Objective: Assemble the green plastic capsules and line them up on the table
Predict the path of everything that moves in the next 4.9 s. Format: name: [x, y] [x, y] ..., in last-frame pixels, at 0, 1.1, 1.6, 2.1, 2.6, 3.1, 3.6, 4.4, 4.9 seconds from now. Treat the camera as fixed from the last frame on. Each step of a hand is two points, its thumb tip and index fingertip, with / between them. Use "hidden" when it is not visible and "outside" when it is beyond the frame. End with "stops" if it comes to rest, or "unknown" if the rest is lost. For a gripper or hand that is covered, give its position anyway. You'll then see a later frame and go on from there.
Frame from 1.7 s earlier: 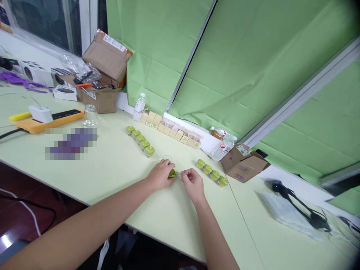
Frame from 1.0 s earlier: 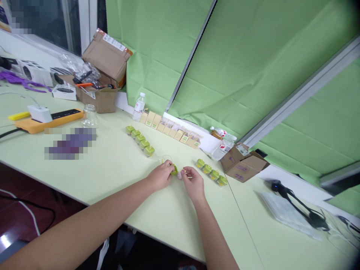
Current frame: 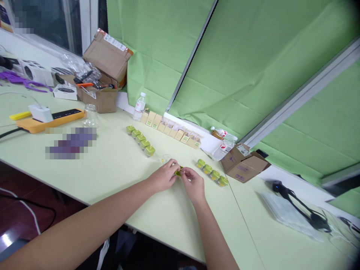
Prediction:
left hand: [174, 176]/[180, 173] [174, 178]/[183, 173] [174, 178]/[182, 172] [175, 177]/[182, 171] [174, 177]/[182, 171] [174, 177]/[182, 171] [177, 176]/[184, 168] [175, 175]/[180, 173] [171, 175]/[173, 180]
right hand: [182, 172]/[181, 170] [181, 175]/[178, 174] [180, 174]/[176, 172] [180, 173]/[177, 171] [178, 173]/[177, 171] [179, 174]/[177, 172] [181, 171]/[179, 171] [181, 172]/[183, 178] [180, 174]/[187, 182]

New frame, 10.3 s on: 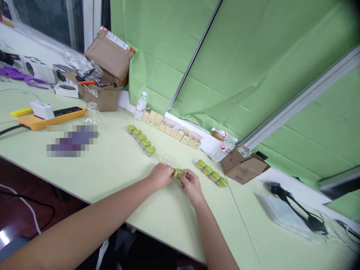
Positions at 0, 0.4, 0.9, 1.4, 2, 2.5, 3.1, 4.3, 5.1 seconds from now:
green capsule lid: [179, 175] [181, 174] [181, 173] [183, 172] [182, 171] [182, 170] [178, 159] [180, 168] [179, 166]
left hand: [170, 174]/[172, 177] [172, 173]/[173, 177] [175, 175]/[178, 174] [177, 175]/[179, 178] [178, 173]/[180, 178] [177, 169]/[177, 177] [175, 160]/[174, 170] [176, 168]/[171, 175] [175, 164]/[177, 168]
right hand: [178, 173]/[180, 175] [179, 173]/[181, 174] [180, 172]/[181, 173] [182, 171]/[184, 172] [182, 171]/[182, 180] [188, 169]/[188, 173] [182, 173]/[184, 166] [189, 169]/[186, 169] [186, 172]/[185, 168]

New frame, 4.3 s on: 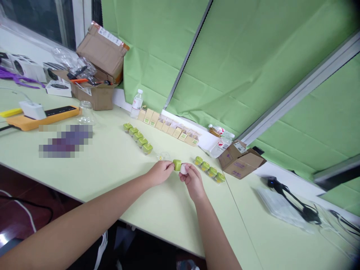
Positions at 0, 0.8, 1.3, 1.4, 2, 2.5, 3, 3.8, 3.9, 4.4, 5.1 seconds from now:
left hand: [173, 165]/[168, 172] [172, 161]/[174, 165] [172, 161]/[174, 165] [172, 161]/[174, 165] [172, 162]/[173, 167] [171, 163]/[172, 167] [172, 166]/[172, 170] [179, 162]/[177, 161] stops
right hand: [186, 165]/[183, 166] [182, 169]/[182, 164] [186, 166]/[186, 162] [185, 166]/[185, 162] [180, 167]/[180, 162] [179, 168]/[179, 162] [177, 170]/[177, 164] [181, 167]/[182, 164] [181, 167]/[182, 164] [181, 167]/[182, 165] [179, 170]/[179, 166]

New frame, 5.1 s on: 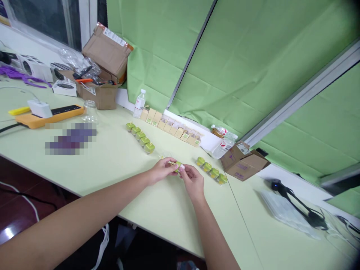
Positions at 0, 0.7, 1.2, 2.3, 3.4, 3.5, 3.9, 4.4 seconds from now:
left hand: [181, 165]/[178, 163] [180, 164]/[177, 163] [180, 165]/[178, 163] [180, 162]/[177, 162] [176, 157]/[180, 164] [177, 157]/[179, 164] [181, 177]/[178, 165] [180, 174]/[179, 161]

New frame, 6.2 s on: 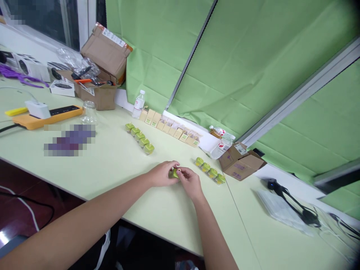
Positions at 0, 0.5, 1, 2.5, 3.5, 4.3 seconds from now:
green capsule lid: [175, 173] [159, 168] [129, 128] stops
clear plastic capsule cup: [172, 175] hidden hidden [131, 131] stops
green-lidded plastic capsule: [220, 179] [220, 179] [220, 179] [220, 179] [207, 178] [188, 168]
left hand: [178, 180]/[181, 167] [157, 173]/[155, 166] [133, 134]/[126, 132] [156, 145]/[153, 141] [185, 178]/[187, 173] [186, 177]/[187, 165]
right hand: [178, 171]/[176, 170] [183, 169]/[179, 172] [183, 166]/[180, 174] [189, 165]/[189, 167] [211, 175]/[210, 172] [194, 164]/[193, 166]

